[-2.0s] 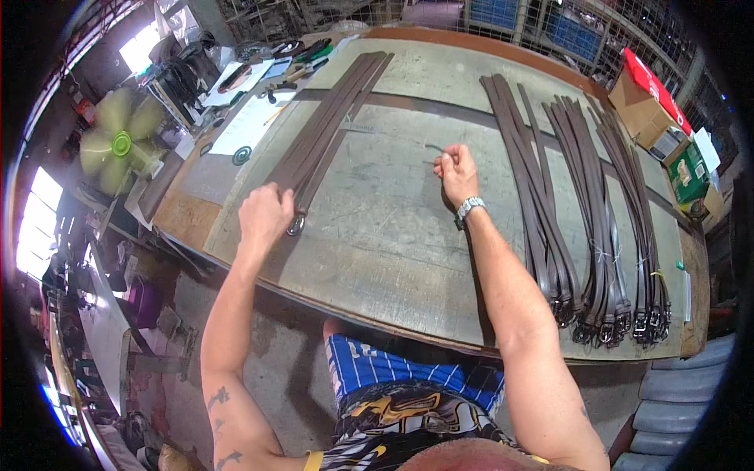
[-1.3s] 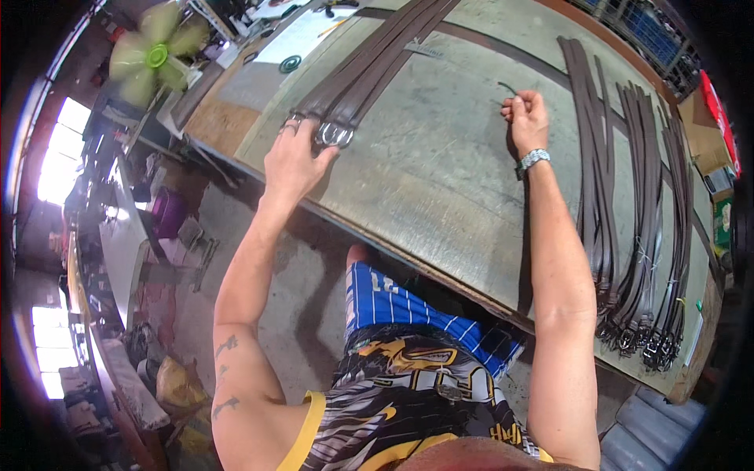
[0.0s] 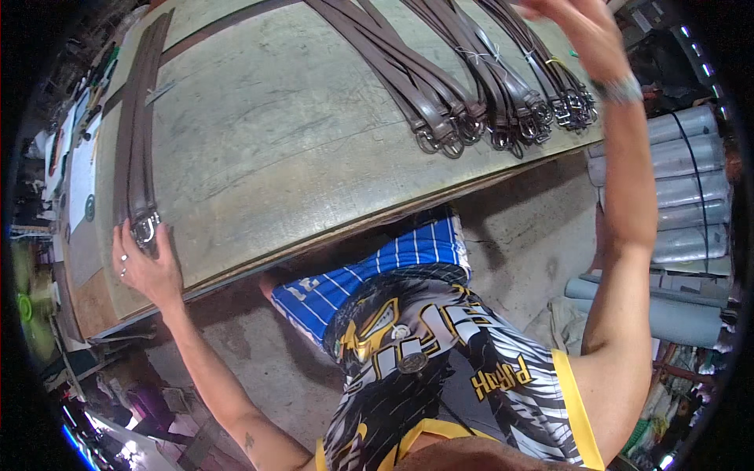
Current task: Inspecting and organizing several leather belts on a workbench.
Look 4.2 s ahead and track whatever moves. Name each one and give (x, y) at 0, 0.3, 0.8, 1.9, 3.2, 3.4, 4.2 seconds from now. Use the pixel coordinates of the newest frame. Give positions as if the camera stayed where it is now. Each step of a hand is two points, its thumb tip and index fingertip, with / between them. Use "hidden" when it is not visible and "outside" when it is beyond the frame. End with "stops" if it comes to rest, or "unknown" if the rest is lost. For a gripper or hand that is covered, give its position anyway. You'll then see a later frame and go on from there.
brown leather belt with metal buckle: hidden hidden (389, 56) outside (235, 111) (222, 101) (272, 62)
short green cord with glowing tip: (363, 16) (486, 54) (587, 119) (550, 118) (548, 121) (551, 118) (556, 120)
left hand: (158, 225)/(126, 220) (153, 232)/(127, 223) (423, 125)/(438, 102) (429, 9)/outside (285, 244)/(274, 234) (258, 226)/(245, 220) (354, 144)/(293, 103)
right hand: outside (611, 215)/(608, 213) (587, 128)/(589, 125) (547, 126)/(549, 122) (557, 127)/(559, 124) stops

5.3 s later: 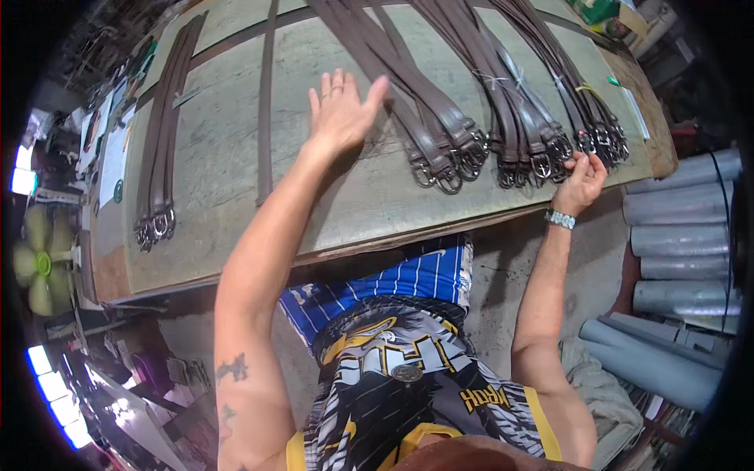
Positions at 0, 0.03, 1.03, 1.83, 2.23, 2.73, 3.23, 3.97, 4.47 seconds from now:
brown leather belt with metal buckle: (265, 100) (265, 100) (265, 100) (288, 155) (300, 147) (302, 149) (300, 152) (311, 156) (299, 107)
short green cord with glowing tip: (587, 145) (588, 145) (592, 150) (584, 105) (396, 144) (396, 145) (391, 148) (393, 148) hidden
left hand: (408, 97)/(363, 73) (396, 97)/(352, 75) (424, 171)/(375, 114) (335, 231)/(312, 224) (297, 210)/(297, 183) (302, 205)/(308, 193) (310, 212)/(309, 206) (303, 219)/(316, 196) (307, 213)/(304, 205)
right hand: (587, 160)/(592, 156) (584, 157)/(589, 153) (593, 158)/(598, 157) (581, 128)/(587, 119) (408, 159)/(408, 146) stops

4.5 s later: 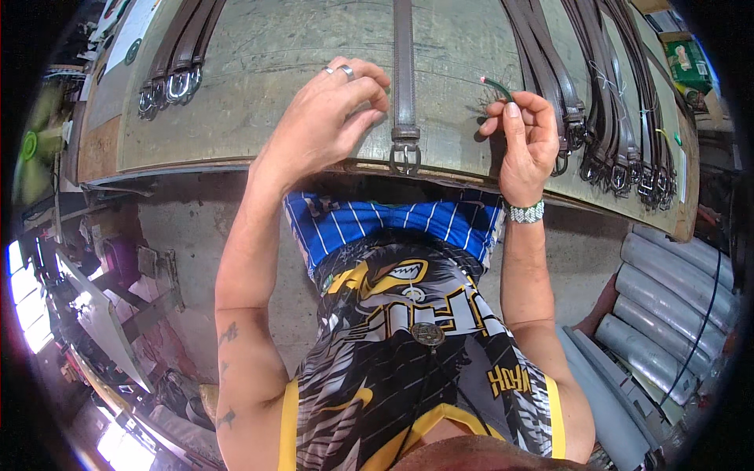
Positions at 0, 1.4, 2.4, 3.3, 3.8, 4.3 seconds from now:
short green cord with glowing tip: hidden (669, 240) (650, 220) (692, 202) (424, 111) (420, 118)

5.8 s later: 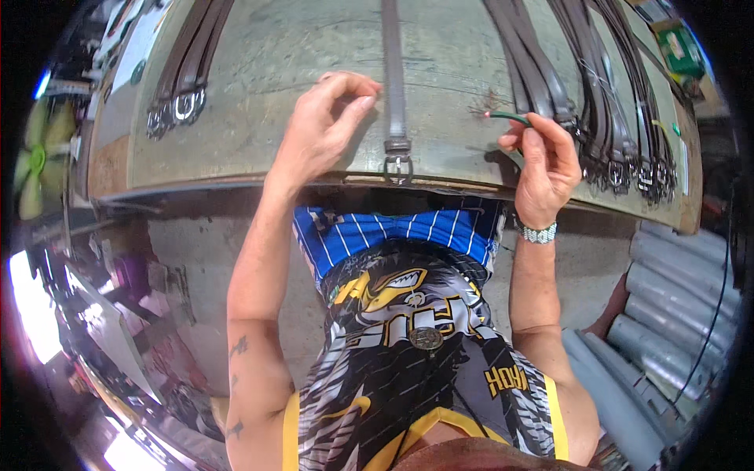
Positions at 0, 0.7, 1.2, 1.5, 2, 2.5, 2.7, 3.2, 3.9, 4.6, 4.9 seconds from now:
brown leather belt with metal buckle: (392, 61) (389, 60) (383, 55) (374, 48) (373, 44) (373, 48) (373, 49) (373, 63) (372, 60) (371, 65) (371, 68)
short green cord with glowing tip: (508, 115) (527, 121) (522, 120) (521, 119) (522, 117) (523, 117) (523, 117) (523, 119) (404, 113) (400, 119) (398, 120)
left hand: (373, 104)/(372, 99) (405, 89)/(404, 69) (387, 138)/(407, 134) (384, 127)/(386, 122) (378, 117)/(393, 110) (382, 122)/(382, 120) (383, 108)/(383, 103) (374, 138)/(368, 130) stops
right hand: (526, 133)/(527, 113) (543, 139)/(548, 122) (538, 137)/(541, 120) (539, 138)/(542, 120) (538, 137)/(541, 119) (540, 137)/(543, 120) (539, 138)/(542, 119) (540, 137)/(543, 120) (434, 126)/(428, 112) (428, 130)/(419, 117) (425, 133)/(417, 118)

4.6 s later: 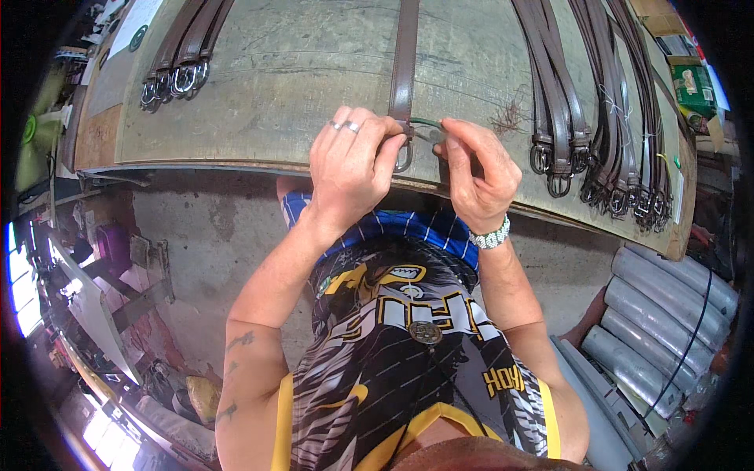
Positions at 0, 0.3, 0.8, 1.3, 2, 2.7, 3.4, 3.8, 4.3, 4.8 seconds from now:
brown leather belt with metal buckle: (404, 59) (404, 62) (404, 64) (407, 60) (411, 54) (434, 46) (427, 56) (431, 57) (426, 50) (424, 56)
short green cord with glowing tip: (426, 121) (424, 122) (423, 122) (423, 122) (463, 94) (512, 93) stops
right hand: (453, 137)/(447, 123) (450, 139)/(445, 123) (449, 139)/(444, 124) (451, 136)/(445, 122) (490, 115)/(488, 97) (529, 115)/(528, 98) stops

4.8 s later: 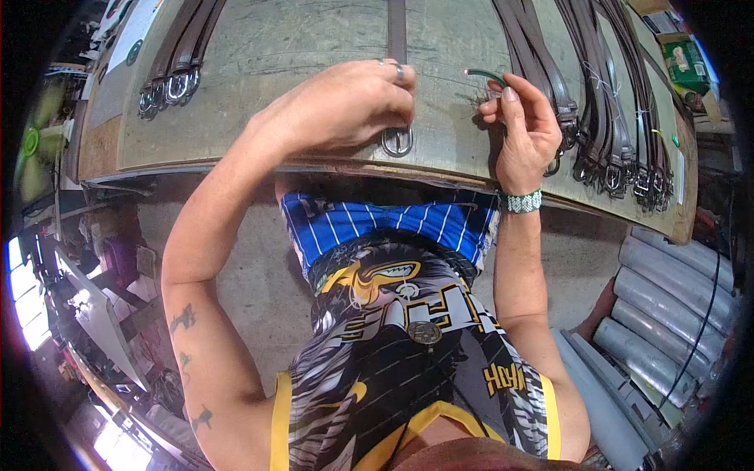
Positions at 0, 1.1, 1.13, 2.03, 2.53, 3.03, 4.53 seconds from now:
brown leather belt with metal buckle: (397, 45) (398, 48) (398, 49) (397, 50) (399, 41) (400, 8) (396, 46)
short green cord with glowing tip: (487, 74) (419, 116) (418, 116) (415, 117) (489, 100) (530, 116) (518, 111)
left hand: (394, 122)/(400, 116) (404, 100)/(399, 100) (405, 99)/(399, 100) (404, 100)/(398, 99) (404, 87)/(403, 92) (471, 63)/(474, 58) (405, 124)/(407, 116)
right hand: (509, 92)/(506, 75) (446, 127)/(438, 114) (446, 127)/(438, 114) (442, 126)/(434, 114) (506, 121)/(510, 100) (541, 139)/(548, 122) (532, 134)/(538, 117)

